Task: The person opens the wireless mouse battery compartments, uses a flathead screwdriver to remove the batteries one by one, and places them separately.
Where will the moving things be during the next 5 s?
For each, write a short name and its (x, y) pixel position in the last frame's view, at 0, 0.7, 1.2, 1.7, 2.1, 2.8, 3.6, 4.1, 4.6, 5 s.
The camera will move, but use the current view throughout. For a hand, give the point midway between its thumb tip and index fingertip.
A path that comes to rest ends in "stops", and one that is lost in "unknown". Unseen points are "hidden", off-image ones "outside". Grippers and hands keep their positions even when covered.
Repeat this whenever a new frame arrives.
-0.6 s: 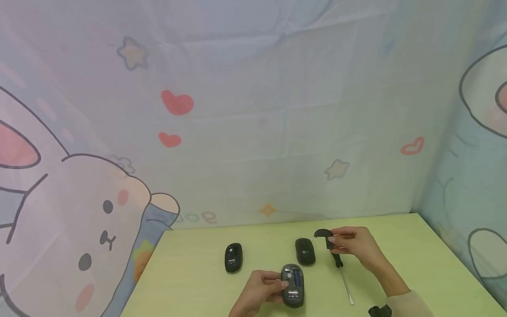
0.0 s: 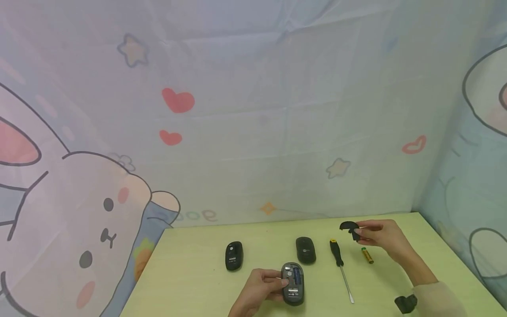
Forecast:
black battery cover: (351, 227) (374, 225) (380, 230) stops
right hand: (349, 223) (369, 222) (374, 226) unknown

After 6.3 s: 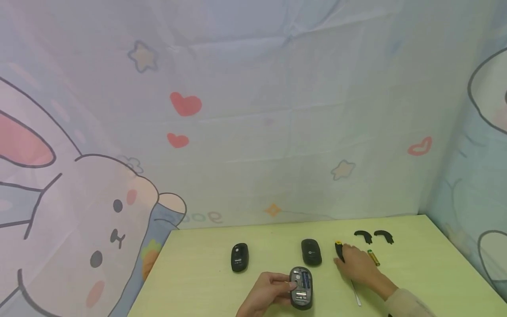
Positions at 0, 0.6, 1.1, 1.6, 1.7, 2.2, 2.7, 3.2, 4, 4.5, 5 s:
black and yellow flathead screwdriver: (345, 265) (345, 263) (343, 260) (342, 250) (340, 249) (327, 241) (319, 244) (313, 248) (311, 252) stops
right hand: (333, 252) (336, 250) (331, 238) (330, 227) (329, 226) (318, 220) (312, 224) (308, 232) (305, 236) (305, 238) (301, 243)

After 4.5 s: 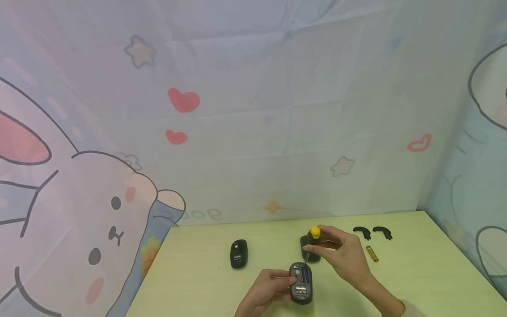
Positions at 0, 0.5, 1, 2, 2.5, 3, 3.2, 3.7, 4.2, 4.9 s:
black and yellow flathead screwdriver: (310, 250) (309, 252) (308, 255) (309, 246) (316, 241) (319, 243) (321, 242) (325, 236) (332, 239) (338, 248)
blue battery: (305, 276) (306, 277) (305, 276) (307, 281) (311, 287) (310, 285) (311, 285) (310, 282) (308, 281) (306, 279)
right hand: (304, 235) (301, 240) (299, 245) (301, 224) (308, 219) (314, 220) (316, 220) (321, 214) (324, 214) (333, 221)

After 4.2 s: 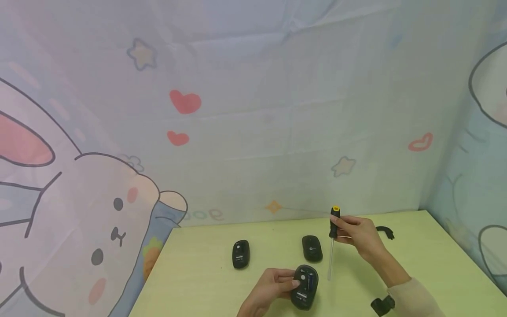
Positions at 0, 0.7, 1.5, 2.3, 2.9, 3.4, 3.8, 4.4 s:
black and yellow flathead screwdriver: (334, 239) (340, 247) (341, 256) (343, 258) stops
right hand: (326, 214) (335, 220) (332, 230) (332, 236) (331, 237) (333, 238) (335, 233) (319, 235)

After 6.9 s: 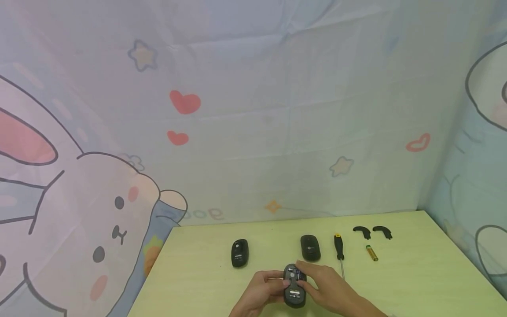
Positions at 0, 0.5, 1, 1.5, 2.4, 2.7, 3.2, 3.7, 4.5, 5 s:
blue battery: (299, 275) (298, 275) (296, 276) (301, 277) (309, 264) (319, 256) (341, 248) (355, 241) (377, 240) (387, 247)
left hand: (286, 271) (286, 271) (285, 271) (286, 273) (285, 275) (283, 276) (283, 277) (283, 278) (287, 281) (288, 283)
right hand: (291, 266) (290, 268) (290, 270) (292, 269) (303, 255) (313, 247) (332, 236) (347, 233) (368, 233) (376, 239)

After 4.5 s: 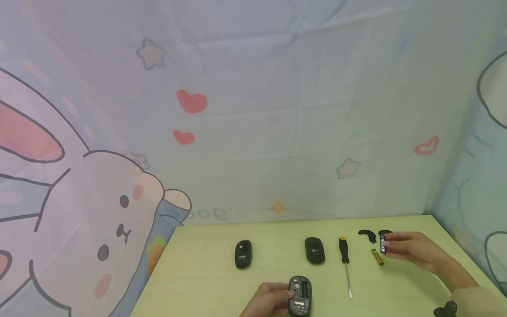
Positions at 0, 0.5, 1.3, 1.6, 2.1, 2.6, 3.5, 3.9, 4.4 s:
blue battery: (383, 244) (393, 251) (398, 252) stops
right hand: (374, 237) (382, 243) (386, 245) (387, 245) (386, 244) (387, 244) (361, 239) (326, 258) (307, 275)

